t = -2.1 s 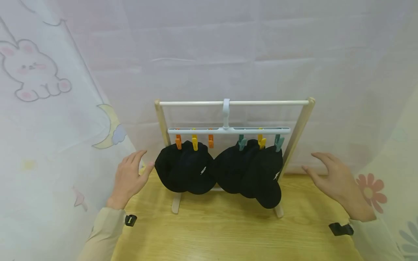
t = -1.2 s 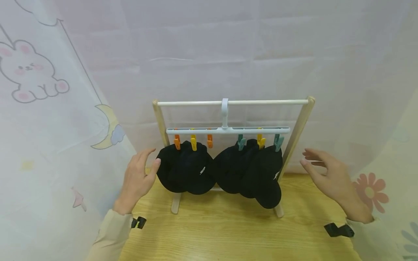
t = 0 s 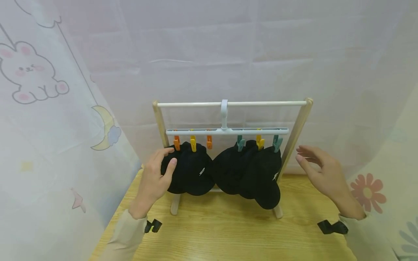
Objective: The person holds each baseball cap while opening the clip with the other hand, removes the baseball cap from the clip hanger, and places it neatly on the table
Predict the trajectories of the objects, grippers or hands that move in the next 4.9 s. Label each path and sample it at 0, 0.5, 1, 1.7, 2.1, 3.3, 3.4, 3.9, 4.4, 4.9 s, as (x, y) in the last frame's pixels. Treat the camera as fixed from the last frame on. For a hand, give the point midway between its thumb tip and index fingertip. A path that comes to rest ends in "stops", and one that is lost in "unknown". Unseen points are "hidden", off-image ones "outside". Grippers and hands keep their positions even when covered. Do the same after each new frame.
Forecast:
left hand: (178, 155) (189, 154) (197, 156) (207, 158) (214, 159) (230, 164) (232, 165) (240, 165) (248, 163) (258, 162)
right hand: (303, 153) (300, 152) (296, 149) (293, 143) (291, 142) (286, 139) (285, 139) (281, 141) stops

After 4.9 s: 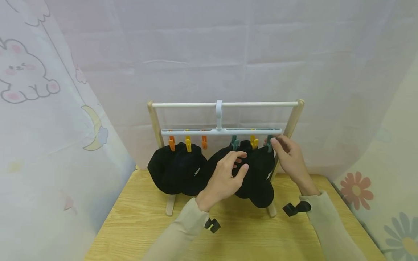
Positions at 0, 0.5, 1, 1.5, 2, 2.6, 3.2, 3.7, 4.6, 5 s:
black baseball cap with white logo: (260, 176) (260, 176) (260, 176) (261, 177) (262, 178) (263, 179) (264, 180) (264, 181) (266, 193) (266, 196)
left hand: (252, 161) (256, 160) (259, 158) (264, 156) (267, 158) (269, 161) (269, 161) (270, 162) (274, 168) (275, 171)

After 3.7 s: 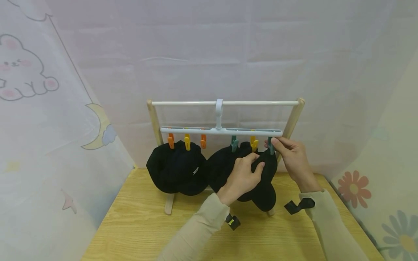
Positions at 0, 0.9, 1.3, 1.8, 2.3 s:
black baseball cap with white logo: (263, 181) (265, 192) (265, 195) (263, 200) (262, 203)
left hand: (269, 161) (273, 167) (274, 170) (272, 173) (270, 175)

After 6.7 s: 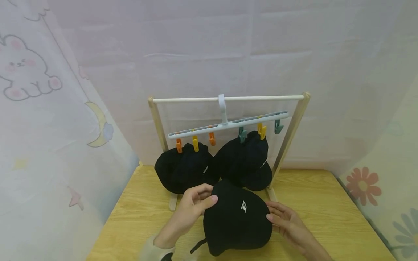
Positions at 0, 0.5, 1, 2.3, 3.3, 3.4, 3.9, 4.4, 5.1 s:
black baseball cap with white logo: (236, 218) (231, 219) (223, 220) (203, 223) (189, 227) (188, 228) (185, 231) stops
left hand: (223, 197) (214, 200) (204, 202) (187, 209) (172, 212) (171, 213) (167, 215) (165, 216) (165, 218)
right hand: (272, 211) (268, 214) (262, 214) (240, 219) (225, 225) (224, 225) (220, 230) (217, 232) (217, 235)

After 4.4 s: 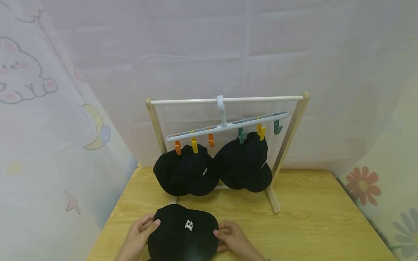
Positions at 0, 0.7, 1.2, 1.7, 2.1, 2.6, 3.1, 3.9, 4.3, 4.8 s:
left hand: (164, 219) (164, 221) (163, 222) (161, 221) (158, 218) (155, 211) (160, 205) (181, 197) (191, 196) (200, 192)
right hand: (218, 235) (217, 238) (217, 239) (217, 237) (220, 234) (225, 226) (230, 219) (243, 210) (250, 204) (258, 194)

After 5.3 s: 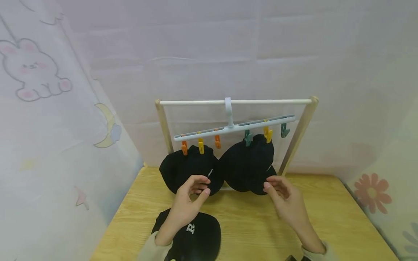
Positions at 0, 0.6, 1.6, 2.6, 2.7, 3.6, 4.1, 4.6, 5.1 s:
left hand: (214, 186) (224, 181) (233, 174) (241, 168) (242, 168) (246, 162) (249, 159) (253, 158) (257, 154)
right hand: (270, 184) (275, 176) (280, 160) (280, 145) (279, 143) (278, 131) (275, 128) stops

